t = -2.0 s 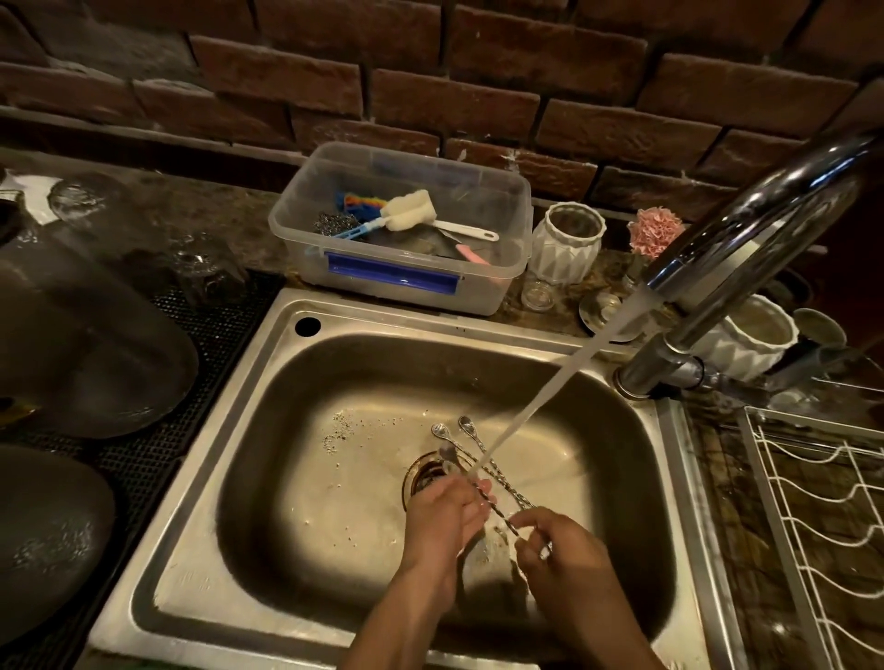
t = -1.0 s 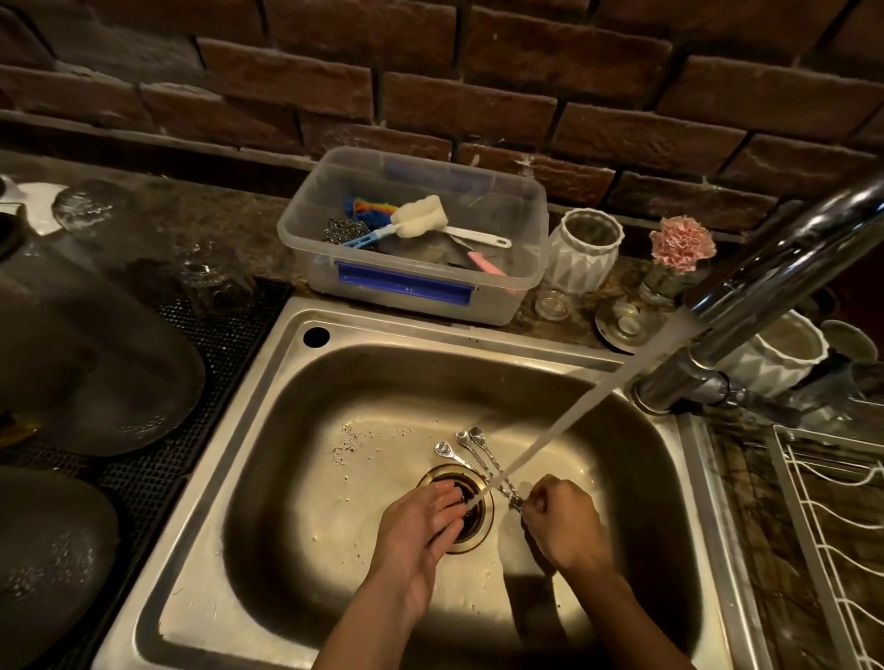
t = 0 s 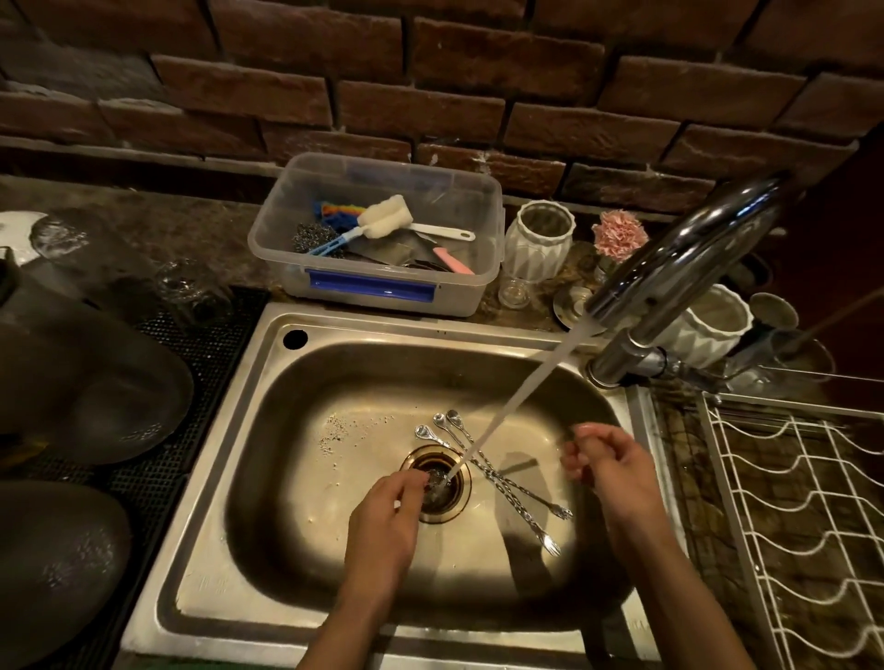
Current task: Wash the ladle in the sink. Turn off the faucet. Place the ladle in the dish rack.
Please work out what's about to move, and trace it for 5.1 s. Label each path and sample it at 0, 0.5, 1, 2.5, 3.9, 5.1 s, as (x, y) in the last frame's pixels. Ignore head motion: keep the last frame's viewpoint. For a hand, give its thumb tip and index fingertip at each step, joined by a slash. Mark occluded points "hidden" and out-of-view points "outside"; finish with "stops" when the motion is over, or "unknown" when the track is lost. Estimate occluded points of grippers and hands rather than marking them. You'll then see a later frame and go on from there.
twisted metal bar spoon with fork end: (496, 482) (496, 482) (496, 482) (495, 480) (479, 496) outside
left hand: (414, 479)/(431, 478) (393, 629)/(386, 601) (396, 638)/(389, 591) (400, 626)/(410, 615) (450, 448)/(462, 442) (590, 447)/(611, 438)
right hand: (581, 440)/(572, 431) (710, 373)/(712, 396) (701, 386)/(703, 395) (501, 494)/(502, 509) (485, 503)/(486, 507) outside

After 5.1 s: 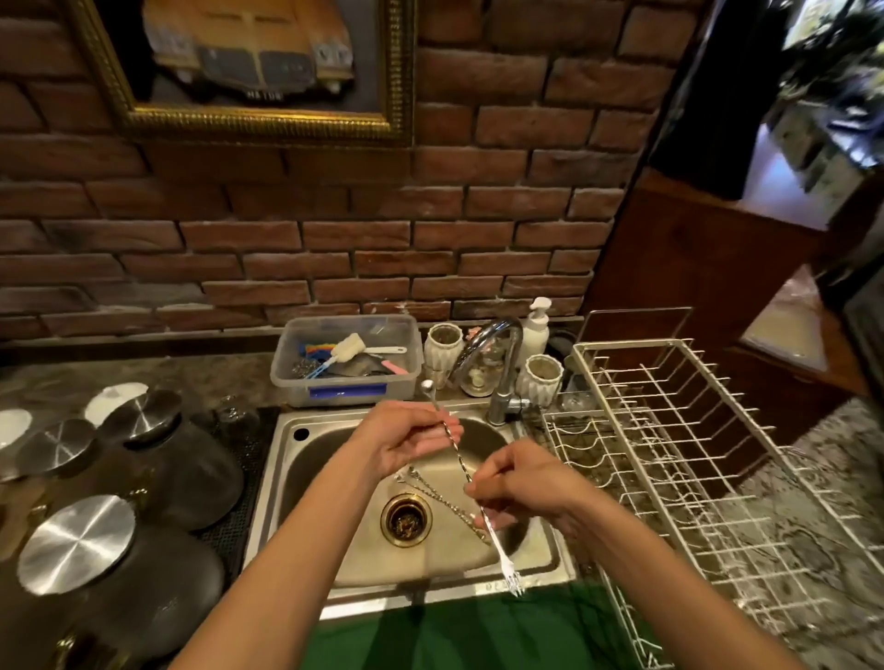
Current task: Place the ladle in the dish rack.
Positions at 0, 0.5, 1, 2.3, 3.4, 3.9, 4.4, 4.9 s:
twisted metal bar spoon with fork end: (471, 485) (688, 459) (718, 464) (690, 491) (687, 468) stops
left hand: (442, 421)/(452, 419) (642, 370)/(649, 369) (701, 397)/(685, 395) (659, 423)/(649, 417) (479, 416)/(490, 426) (423, 471)/(430, 474) (418, 501)/(424, 500) (423, 518)/(425, 518)
right hand: (466, 494)/(469, 496) (689, 444)/(696, 452) (738, 465)/(743, 471) (701, 491)/(707, 479) (554, 439)/(554, 435) (484, 491)/(479, 491) (457, 520)/(462, 515) (463, 515)/(458, 514)

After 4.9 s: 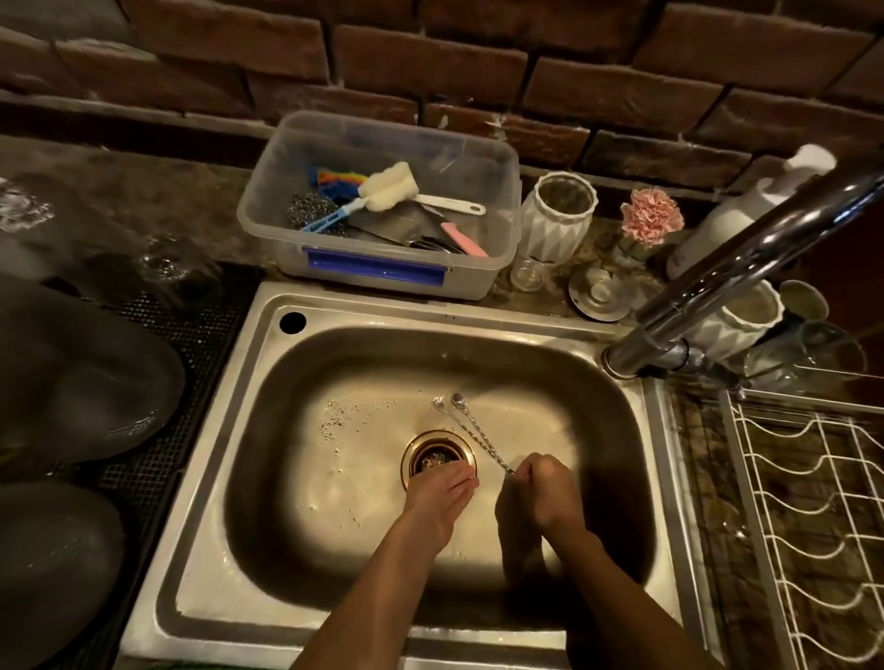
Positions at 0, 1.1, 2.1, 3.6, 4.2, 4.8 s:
twisted metal bar spoon with fork end: (497, 457) (475, 500) (702, 512) outside outside outside
left hand: (464, 477)/(466, 472) (458, 482)/(467, 467) (730, 346)/(756, 356) outside outside outside
right hand: (525, 485)/(518, 484) (486, 542)/(485, 544) outside outside outside outside

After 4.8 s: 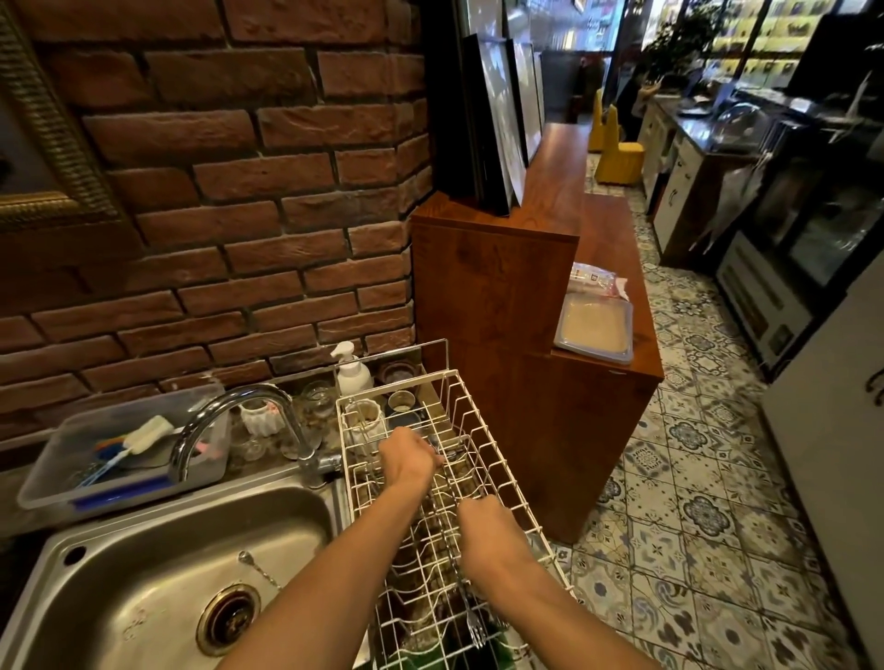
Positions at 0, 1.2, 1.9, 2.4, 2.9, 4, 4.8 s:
twisted metal bar spoon with fork end: (454, 539) (402, 547) hidden hidden hidden hidden hidden
twisted metal bar spoon with fork end: (278, 586) (278, 586) (278, 586) (277, 590) (269, 602) (157, 609) (209, 469)
left hand: (433, 460)/(439, 460) (194, 530)/(204, 536) (208, 587)/(225, 585) (206, 603)/(224, 601) (212, 616)/(228, 614) (137, 593)/(142, 584) (196, 426)/(195, 430)
right hand: (481, 544)/(464, 525) (233, 550)/(237, 539) (284, 595)/(280, 599) (294, 606)/(294, 600) (275, 625)/(286, 605) (152, 626)/(149, 635) (178, 507)/(173, 503)

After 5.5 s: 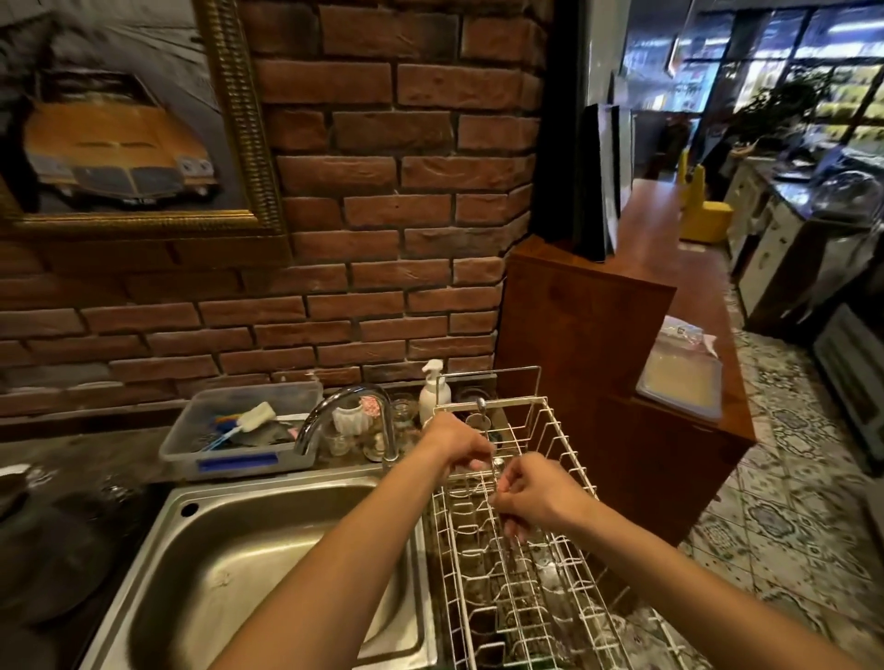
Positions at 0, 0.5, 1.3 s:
twisted metal bar spoon with fork end: (497, 490) (514, 532) (506, 558)
left hand: (492, 453)/(486, 453) (490, 466)/(487, 460) (496, 486)/(492, 483)
right hand: (495, 504)/(499, 495) (502, 541)/(506, 525) (496, 562)/(496, 555)

